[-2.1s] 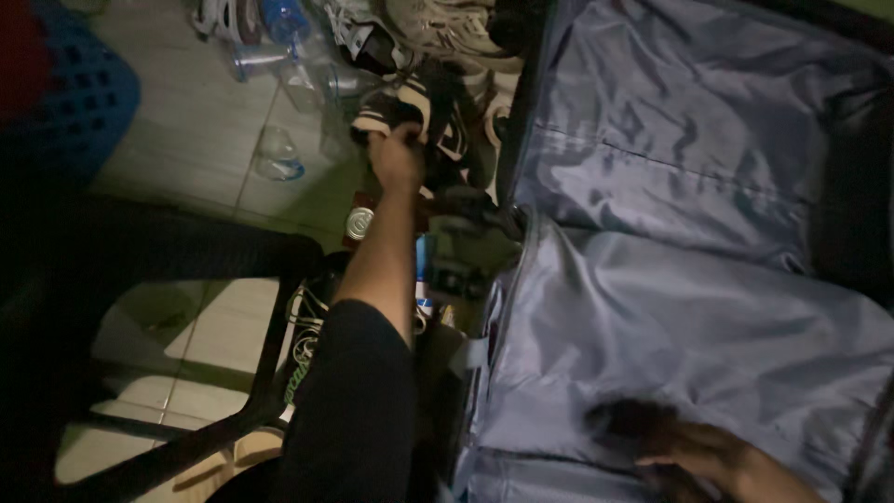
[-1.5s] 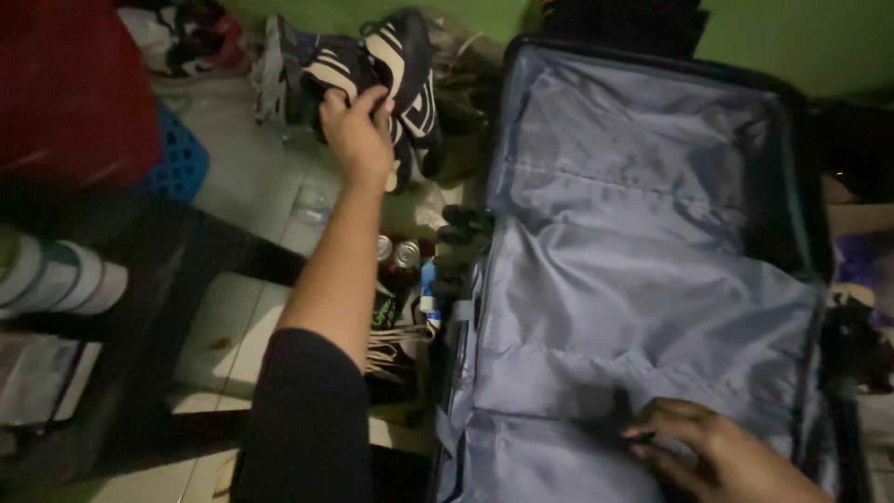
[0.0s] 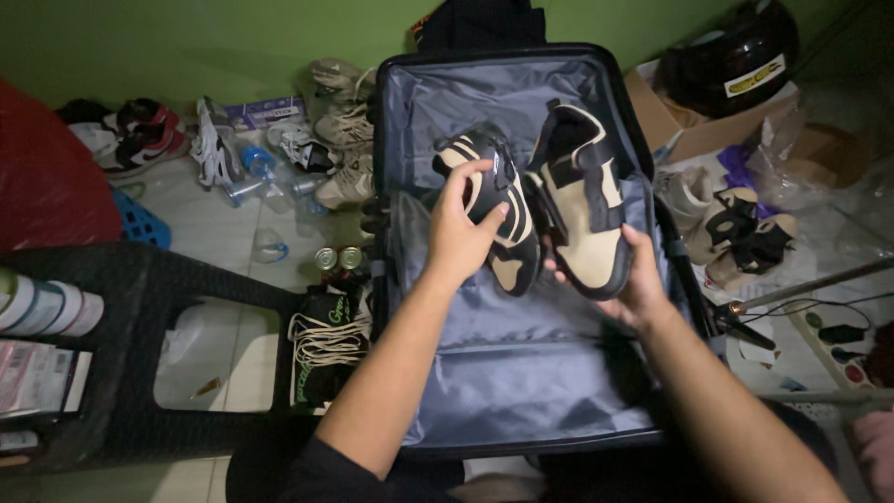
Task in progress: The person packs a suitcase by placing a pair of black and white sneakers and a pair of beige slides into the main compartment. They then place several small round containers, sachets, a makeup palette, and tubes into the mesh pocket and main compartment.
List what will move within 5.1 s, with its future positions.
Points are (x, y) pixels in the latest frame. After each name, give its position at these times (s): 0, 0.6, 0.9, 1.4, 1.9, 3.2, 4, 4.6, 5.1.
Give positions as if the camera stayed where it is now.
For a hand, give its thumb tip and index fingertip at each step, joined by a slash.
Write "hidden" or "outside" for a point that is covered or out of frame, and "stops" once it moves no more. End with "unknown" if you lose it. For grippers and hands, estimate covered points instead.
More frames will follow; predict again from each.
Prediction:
black and cream sneaker: (492, 210) (506, 213) (507, 213) (513, 193) (499, 189) (432, 117) (441, 146) (435, 139) (430, 139)
black and cream sneaker: (583, 198) (580, 200) (581, 197) (579, 184) (590, 181) (577, 138) (528, 113) (500, 125) (495, 130)
left hand: (507, 209)/(490, 169) (517, 216)/(483, 175) (523, 207)/(480, 179) (500, 192)/(494, 167) (519, 200)/(453, 159) (437, 126)/(397, 82) (417, 136)/(399, 93) (403, 148)/(369, 100) (386, 152)/(369, 111)
right hand: (628, 222)/(563, 225) (590, 230)/(594, 213) (597, 227)/(597, 208) (591, 244)/(568, 250) (592, 218)/(602, 198) (587, 170)/(599, 148) (532, 112)/(542, 101) (510, 122)/(507, 119) (504, 144)/(528, 111)

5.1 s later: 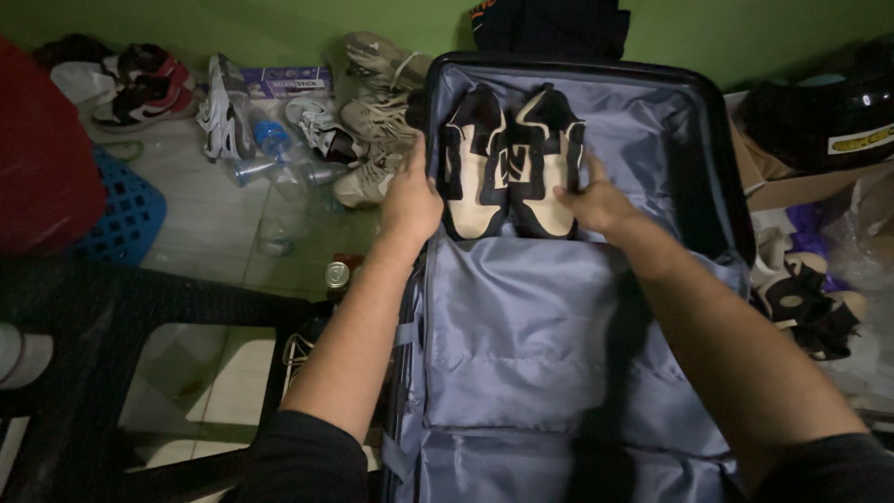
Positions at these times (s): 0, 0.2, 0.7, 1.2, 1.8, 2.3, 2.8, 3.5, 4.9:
black and cream sneaker: (474, 163) (474, 164) (450, 168) stops
black and cream sneaker: (543, 162) (541, 163) (538, 164) (521, 158) stops
left hand: (427, 182)/(417, 132) (430, 183)/(425, 135) (429, 183)/(425, 137) (528, 273)/(521, 223) (524, 314)/(535, 252) (500, 312)/(516, 255) (371, 365)/(360, 304) outside outside
right hand: (561, 194)/(594, 159) (547, 197)/(593, 144) (547, 211)/(590, 154) (562, 279)/(573, 240) (550, 295)/(567, 244) (548, 288)/(569, 241) (406, 348)/(405, 282) outside outside

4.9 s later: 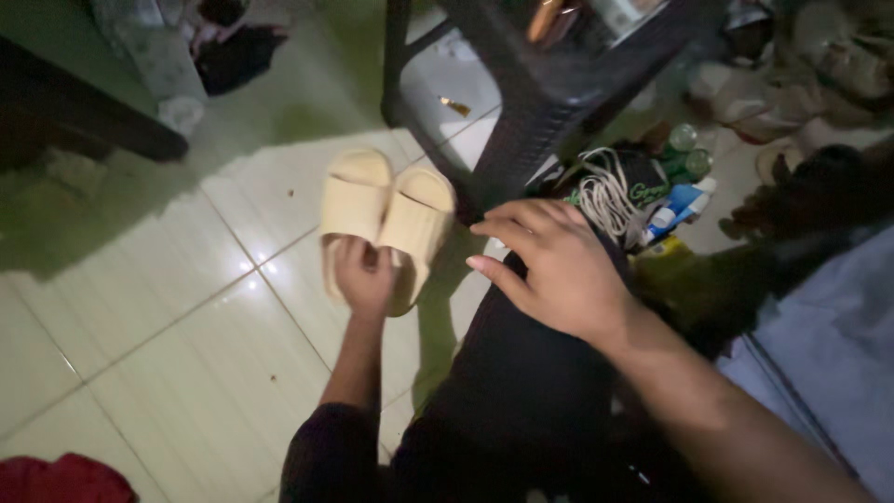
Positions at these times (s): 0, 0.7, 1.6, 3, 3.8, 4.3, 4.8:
pair of beige slides: (384, 228) (759, 126) outside outside outside outside outside
left hand: (386, 246)/(374, 233) (711, 196)/(765, 159) outside outside outside outside outside
right hand: (476, 265)/(479, 230) outside outside outside outside outside outside

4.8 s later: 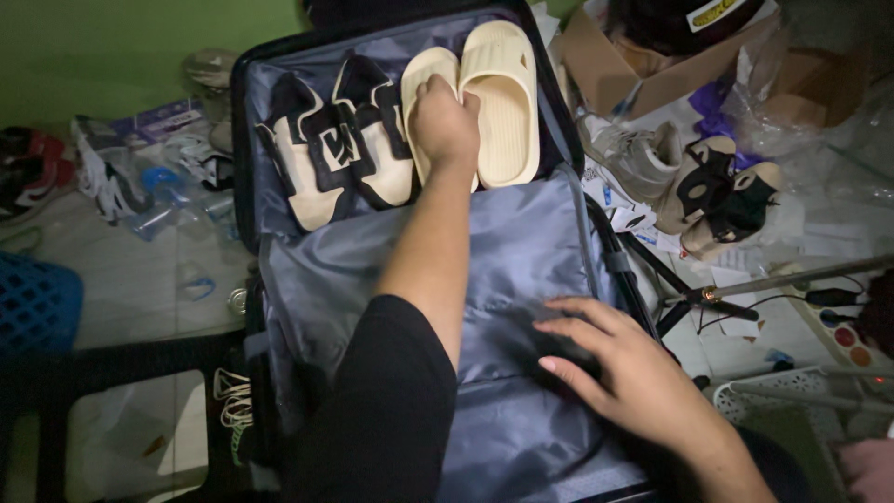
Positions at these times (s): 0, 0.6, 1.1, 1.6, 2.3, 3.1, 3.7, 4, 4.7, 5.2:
gray suitcase divider flap with mesh pocket: (447, 286) (447, 286) (447, 286) (447, 286) (447, 286) (439, 288) (440, 288) (419, 252) (413, 165) (400, 124)
left hand: (468, 94)/(445, 92) (504, 96)/(522, 77) (500, 113)/(522, 74) (377, 136)/(385, 111) (262, 308)/(248, 280) (330, 436)/(331, 414) (314, 407)/(321, 398) (226, 320)/(231, 306) (208, 164)/(222, 158) (209, 89)/(221, 63)
right hand: (547, 369)/(542, 329) (549, 370)/(541, 330) (547, 369)/(539, 330) (555, 358)/(556, 321) (483, 297)/(465, 247) (569, 379)/(550, 353) (600, 332)/(579, 311) (612, 228)/(614, 208) (529, 88)/(542, 77) (475, 15)/(474, 11)

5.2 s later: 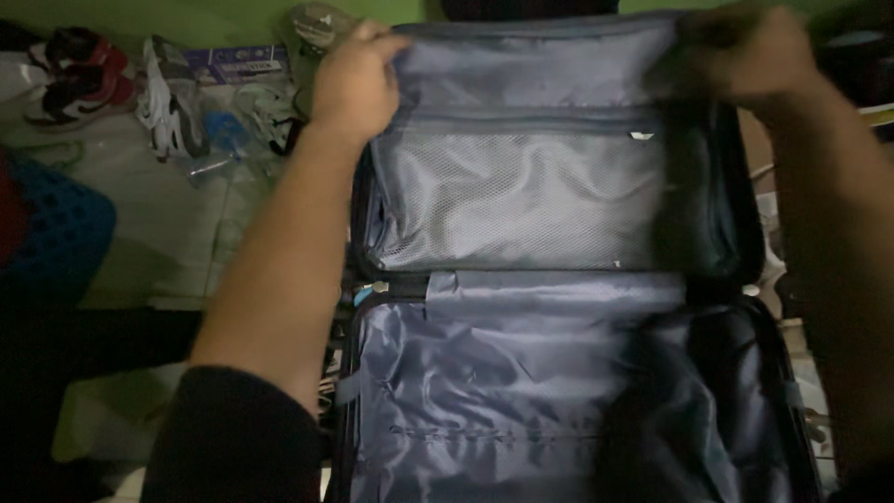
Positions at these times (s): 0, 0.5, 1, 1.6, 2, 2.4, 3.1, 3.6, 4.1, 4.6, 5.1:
gray suitcase divider flap with mesh pocket: (552, 151) (549, 162) (524, 158) stops
left hand: (385, 67)/(406, 42) (373, 156)/(362, 131) (348, 199)/(342, 190) (343, 195)/(339, 189) (348, 200)/(339, 190) (358, 218)/(335, 193) (373, 238)/(349, 214) (371, 238)/(347, 213) (378, 240)/(349, 210) (375, 244)/(356, 204) (387, 229)/(374, 215)
right hand: (690, 65)/(687, 60) (588, 103)/(589, 78) (366, 268)/(362, 249) (366, 231)/(363, 226) (367, 198)/(358, 196) (379, 209)/(379, 207) (388, 210)/(370, 201) (376, 217)/(370, 213) (416, 187)/(407, 172) (404, 191)/(387, 183) (408, 192)/(388, 183)

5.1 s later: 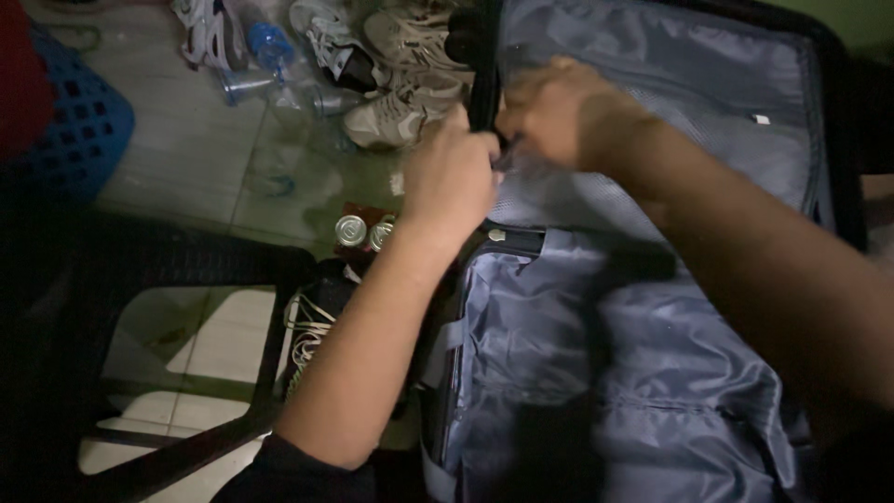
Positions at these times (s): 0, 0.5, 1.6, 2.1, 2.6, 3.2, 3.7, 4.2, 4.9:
left hand: (502, 175)/(492, 157) (491, 149)/(484, 142) (487, 94)/(481, 79) (496, 97)/(491, 79) (482, 102)/(484, 92) (602, 166)/(612, 131) (764, 354)/(821, 291) (754, 326)/(821, 288) (745, 306)/(812, 281)
right hand: (526, 139)/(504, 125) (497, 171)/(494, 126) (504, 117)/(504, 110) (508, 42)/(518, 36) unknown

